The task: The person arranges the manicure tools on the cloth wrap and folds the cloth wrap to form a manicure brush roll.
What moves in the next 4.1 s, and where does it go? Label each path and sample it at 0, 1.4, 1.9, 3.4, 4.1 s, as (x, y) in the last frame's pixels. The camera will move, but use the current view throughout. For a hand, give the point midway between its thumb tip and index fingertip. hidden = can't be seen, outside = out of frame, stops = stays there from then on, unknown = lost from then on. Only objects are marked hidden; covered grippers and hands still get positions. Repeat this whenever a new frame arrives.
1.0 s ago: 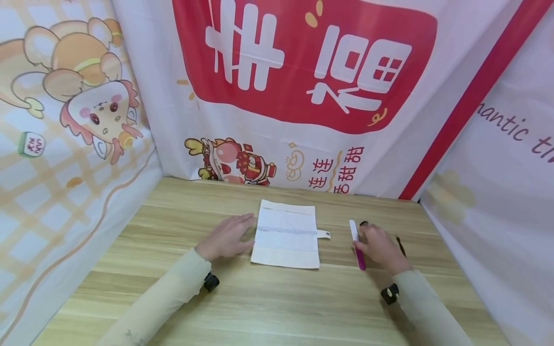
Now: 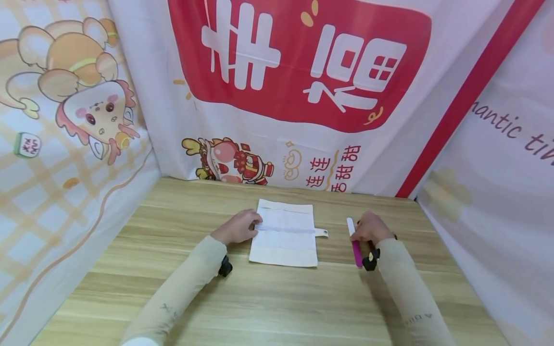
pink and white nail file: (355, 242) (325, 215) (291, 204) (269, 211) (266, 224)
right hand: (351, 237) (320, 209) (288, 199) (268, 208) (265, 220)

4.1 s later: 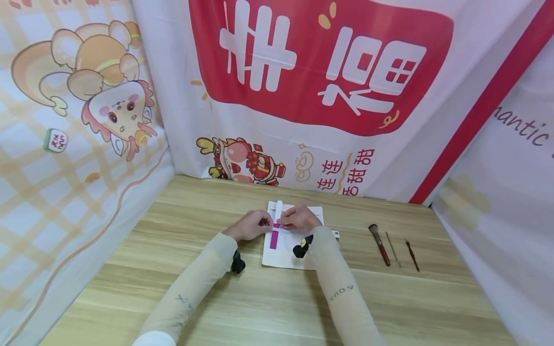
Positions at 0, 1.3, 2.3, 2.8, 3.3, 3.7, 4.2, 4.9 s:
pink and white nail file: (276, 225) (276, 228) (274, 239) stops
large fluffy brush with dark red handle: (380, 245) (380, 245) (380, 245) (380, 245) (381, 244) (376, 238) (341, 224) (292, 210)
left hand: (268, 228) (267, 229) (273, 227) (280, 232) stops
right hand: (275, 221) (278, 206) (301, 208) (363, 223) (373, 235) (368, 232) (333, 218) (288, 205)

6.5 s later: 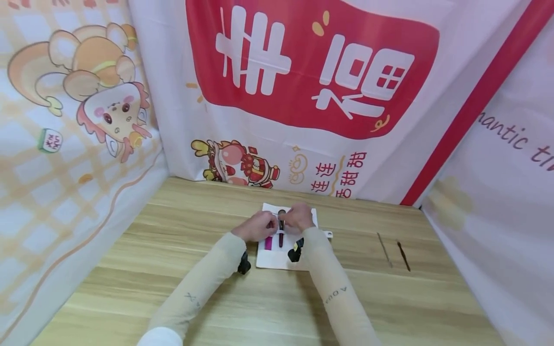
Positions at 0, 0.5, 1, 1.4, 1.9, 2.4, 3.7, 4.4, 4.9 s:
large fluffy brush with dark red handle: (281, 228) (282, 228) (282, 234) (283, 242) stops
thin metal cuticle pusher: (384, 250) (384, 250) (384, 250) (384, 250) (385, 249) (385, 249) (353, 235) (305, 219) (295, 212)
left hand: (272, 231) (272, 230) (272, 230) (273, 230) (281, 229) stops
right hand: (279, 219) (278, 218) (279, 224) (287, 220) (345, 224) (378, 240) (350, 232) (302, 210) (292, 206)

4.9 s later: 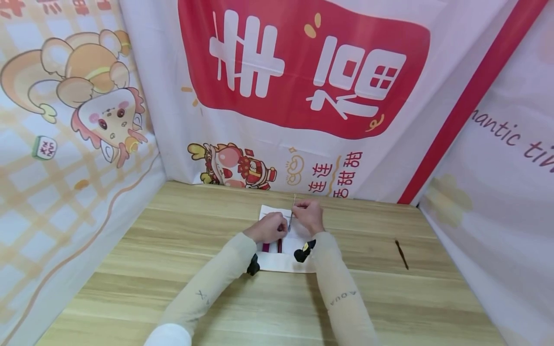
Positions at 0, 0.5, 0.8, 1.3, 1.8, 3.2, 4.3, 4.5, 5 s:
thin metal cuticle pusher: (292, 212) (290, 224) (289, 228) (287, 230) (288, 234) (287, 244) stops
thin dark nail brush: (402, 254) (402, 254) (402, 254) (402, 254) (402, 254) hidden (399, 253) (388, 247) (332, 225)
right hand: (290, 207) (288, 220) (287, 224) (288, 222) (288, 223) (351, 231) (394, 252) (382, 245) (326, 220)

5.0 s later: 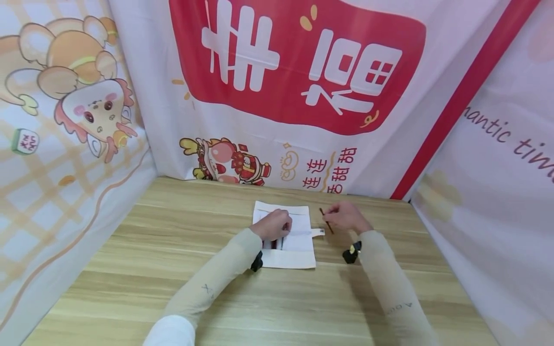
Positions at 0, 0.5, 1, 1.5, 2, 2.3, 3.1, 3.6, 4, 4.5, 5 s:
thin dark nail brush: (326, 221) (297, 212) (292, 219) (292, 226) (293, 228) stops
left hand: (285, 232) (285, 231) (285, 230) (284, 231) (284, 231) (284, 231) (271, 220) (254, 211) (256, 214) (251, 224) (252, 254)
right hand: (320, 217) (291, 208) (288, 217) (289, 217) (288, 217) (291, 223) (297, 226) (300, 256) (292, 274) (305, 264) (313, 233)

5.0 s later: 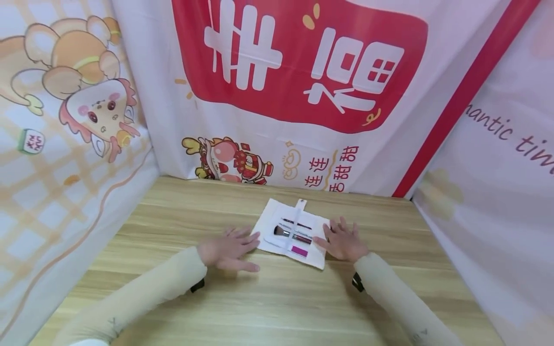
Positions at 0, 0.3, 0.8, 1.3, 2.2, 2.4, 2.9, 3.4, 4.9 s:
white cloth wrap: (293, 234) (296, 239) (296, 239) (294, 238) (293, 232) (293, 232) (292, 231) (292, 228) (299, 222)
left hand: (256, 253) (263, 272) (261, 255) (260, 258) (260, 233) (263, 234) (265, 244) (266, 239) (276, 224)
right hand: (316, 231) (310, 225) (317, 246) (320, 256) (318, 232) (316, 231) (316, 242) (317, 238) (316, 221)

